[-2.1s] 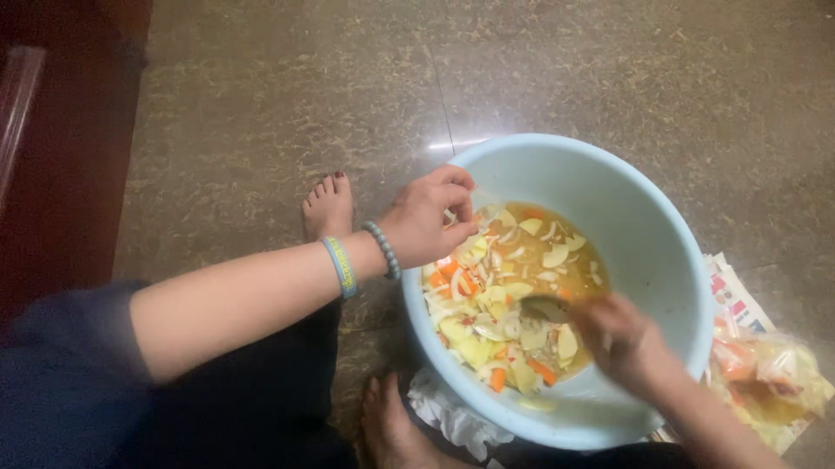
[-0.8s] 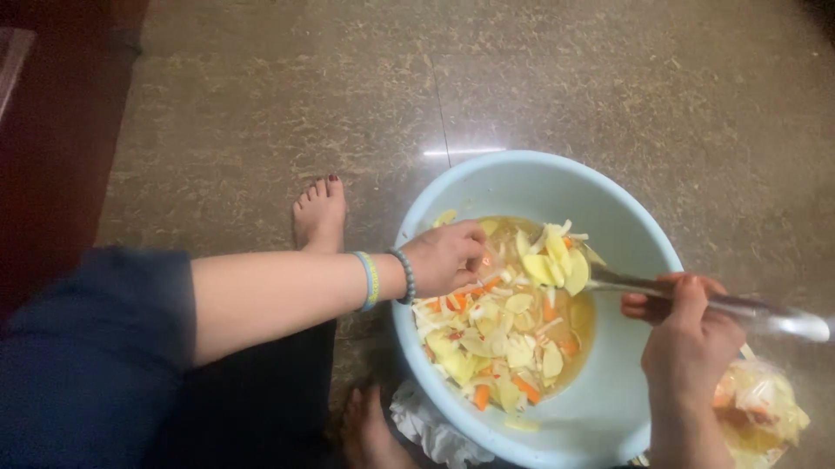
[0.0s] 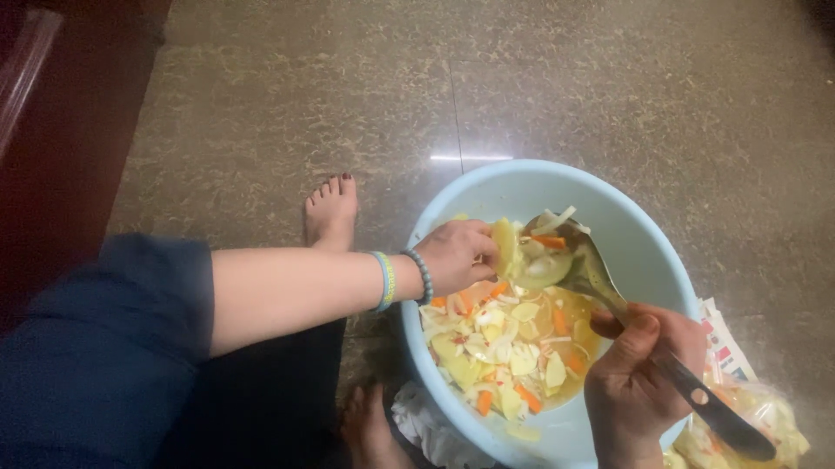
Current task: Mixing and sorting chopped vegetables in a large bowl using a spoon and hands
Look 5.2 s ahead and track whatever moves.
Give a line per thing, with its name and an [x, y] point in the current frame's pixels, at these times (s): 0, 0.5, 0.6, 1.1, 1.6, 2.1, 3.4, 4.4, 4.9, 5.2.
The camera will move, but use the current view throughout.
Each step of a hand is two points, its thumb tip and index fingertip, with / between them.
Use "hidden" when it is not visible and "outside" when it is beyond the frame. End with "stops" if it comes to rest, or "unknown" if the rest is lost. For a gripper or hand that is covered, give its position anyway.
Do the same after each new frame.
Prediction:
large metal spoon: [624, 317] [631, 313] [632, 315] [644, 317] [587, 320] [655, 297] [640, 253] [586, 291] [593, 295] [600, 294]
small clear zip bag: [496, 267] [495, 276] [495, 276] [503, 273] [489, 267] [475, 272] [474, 272] [477, 259] [482, 264] [480, 255]
left hand: [488, 275]/[486, 272] [492, 273]/[484, 274] [498, 284]/[485, 283] [495, 281]/[488, 281] [484, 274]/[489, 271] [475, 255]/[471, 252] [464, 270]/[461, 269] [464, 269]/[463, 265] [465, 264]/[459, 266] [465, 262]/[462, 261]
right hand: [645, 315]/[642, 314] [665, 312]/[651, 312] [673, 321]/[659, 316] [692, 327]/[681, 320] [606, 315]/[602, 317] [661, 287]/[661, 289] [687, 238]/[663, 242] [606, 278]/[603, 282] [612, 280]/[610, 285] [624, 283]/[627, 286]

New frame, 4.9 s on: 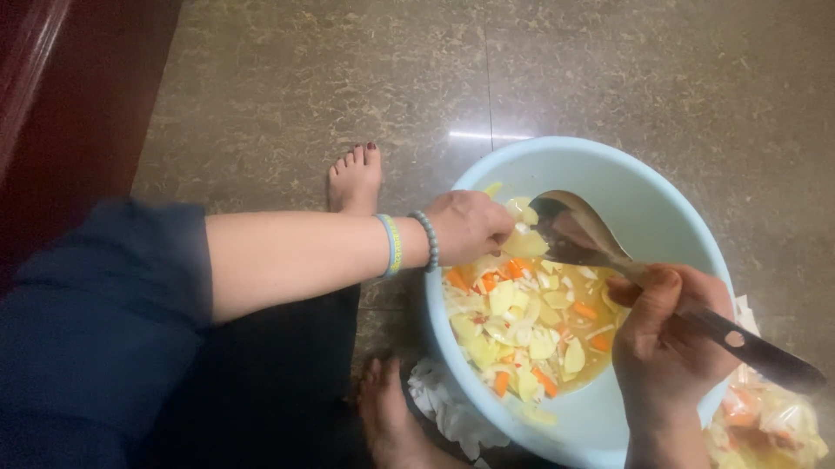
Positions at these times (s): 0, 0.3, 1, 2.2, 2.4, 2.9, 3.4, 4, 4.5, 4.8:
large metal spoon: [648, 280] [660, 279] [562, 368] [542, 402] stops
small clear zip bag: [511, 245] [509, 236] [511, 239] [499, 252] [490, 255] [497, 262] [492, 261] [513, 256] [511, 268] [510, 272]
left hand: [493, 245]/[487, 246] [492, 242]/[489, 241] [494, 244]/[488, 243] [491, 255]/[482, 243] [496, 231]/[483, 225] [498, 240]/[491, 234] [505, 243]/[498, 236] [496, 259]/[490, 239] [512, 260]/[509, 256] [510, 260]/[509, 260]
right hand: [660, 268]/[658, 273] [676, 272]/[678, 274] [550, 396]/[541, 369] [499, 280]/[496, 263] [511, 275]/[508, 272] [538, 271]/[532, 275] [526, 259]/[529, 247] [572, 273]/[571, 273] [531, 290]/[529, 256] [532, 285]/[530, 280]

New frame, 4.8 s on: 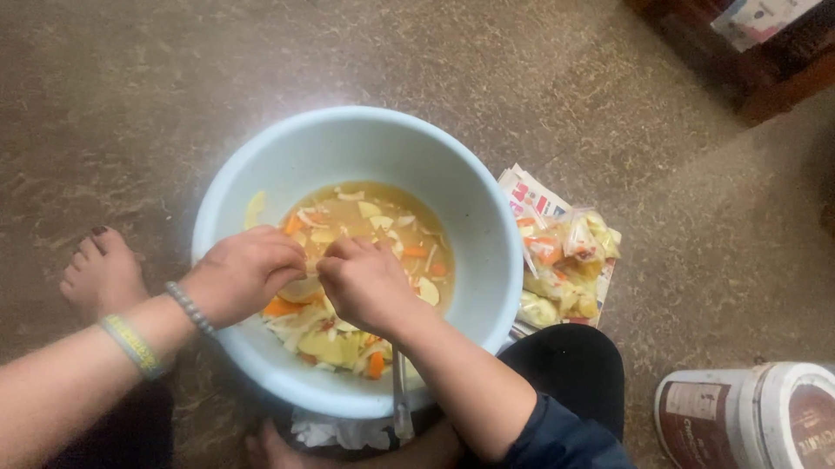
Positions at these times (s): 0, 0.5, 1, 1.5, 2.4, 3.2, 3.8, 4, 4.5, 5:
small clear zip bag: [304, 283] [306, 282] [308, 283] [307, 290] [313, 290] [307, 283] [328, 284] [330, 292] [363, 283] [594, 216]
left hand: [299, 272]/[297, 272] [297, 269]/[294, 271] [306, 273]/[311, 257] [300, 277]/[290, 274] [301, 279]/[300, 268] [289, 253]/[296, 263] [308, 288]/[300, 273] [313, 283]/[302, 279] [298, 260]/[283, 257] [264, 263]/[264, 282]
right hand: [329, 282]/[326, 278] [329, 275]/[319, 266] [325, 280]/[312, 263] [323, 288]/[316, 265] [326, 285]/[324, 257] [326, 280]/[327, 267] [352, 272]/[358, 264] [353, 277]/[365, 268] [392, 268]/[408, 258] [631, 208]/[647, 204]

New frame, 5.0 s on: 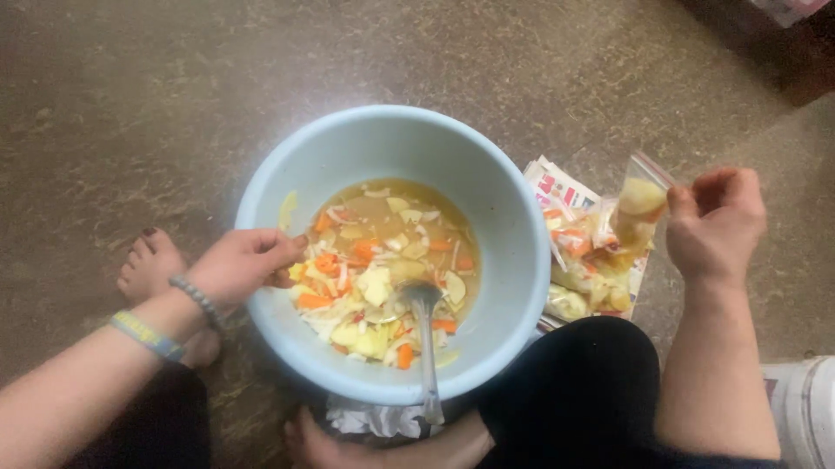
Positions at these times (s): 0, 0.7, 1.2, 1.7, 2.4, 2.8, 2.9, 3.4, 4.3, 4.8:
small clear zip bag: [639, 202] hidden hidden [563, 304] [651, 285] [660, 293] stops
small clear zip bag: hidden hidden hidden hidden hidden hidden hidden hidden [563, 279] [419, 193]
left hand: [300, 247]/[300, 265] [317, 247]/[310, 255] [311, 250]/[304, 250] [294, 259]/[284, 263] [300, 258]/[291, 258] [293, 254]/[288, 254] [296, 258]/[289, 257] [288, 251]/[281, 249] [293, 254]/[285, 248] [418, 178]/[412, 186]
right hand: [682, 193]/[701, 187] [565, 266]/[554, 258] [520, 272]/[522, 256] [557, 298]/[551, 302] [610, 255]/[611, 255] [510, 297]/[514, 283] [512, 291]/[515, 281] [518, 296]/[520, 292] [583, 286]/[584, 274] [434, 241]/[421, 218]

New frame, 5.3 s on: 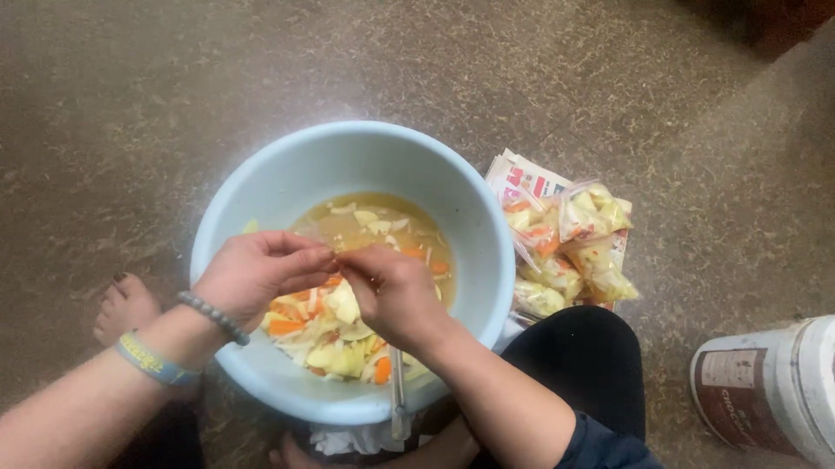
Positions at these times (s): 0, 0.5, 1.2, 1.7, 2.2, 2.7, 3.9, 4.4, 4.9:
large metal spoon: [397, 369] [397, 369] [397, 369] [397, 369] [397, 369] [397, 369] [426, 246] [428, 254] [394, 230]
small clear zip bag: [333, 242] [339, 238] [322, 259] [341, 279] [367, 278] [357, 280] [293, 271] [289, 279] [299, 280]
left hand: [327, 252]/[320, 250] [330, 262]/[325, 256] [337, 283]/[340, 304] [328, 293]/[312, 322] [346, 318]/[353, 302] [348, 301]/[326, 302] [284, 297]/[272, 295] [281, 304]/[271, 303] [297, 305]/[286, 306]
right hand: [342, 268]/[335, 263] [343, 279]/[333, 265] [339, 283]/[334, 280] [363, 277]/[355, 262] [390, 265]/[377, 249] [360, 258]/[355, 251] [427, 256]/[437, 265] [445, 237]/[437, 243] [403, 210]/[401, 209]

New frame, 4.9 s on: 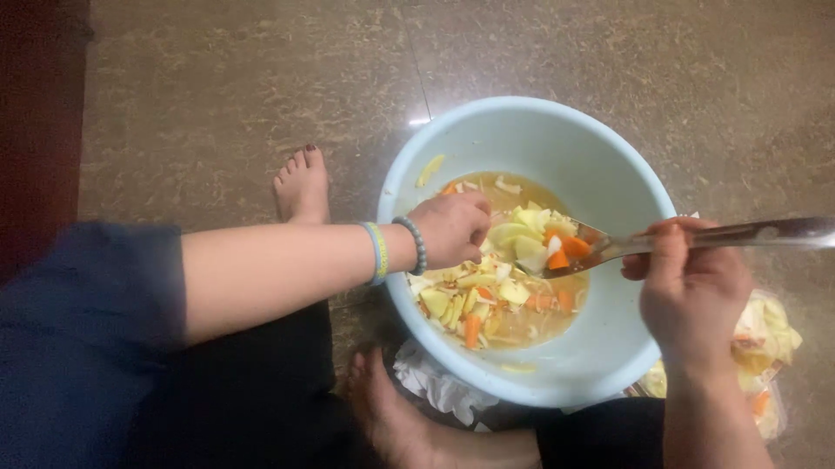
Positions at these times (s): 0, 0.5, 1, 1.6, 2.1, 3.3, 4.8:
large metal spoon: [646, 242] [619, 222] [631, 216] [638, 217] [615, 234] [589, 260] [610, 264]
left hand: [471, 254]/[466, 249] [474, 248]/[472, 240] [481, 244]/[468, 238] [488, 238]/[475, 232] [481, 242]/[468, 234] [484, 237]/[479, 228] [472, 230]/[470, 223]
right hand: [664, 228]/[659, 226] [615, 212]/[612, 212] [652, 196]/[651, 195] [645, 199]/[647, 195] [608, 212]/[602, 209] [617, 248]/[605, 259] [614, 260]/[615, 260]

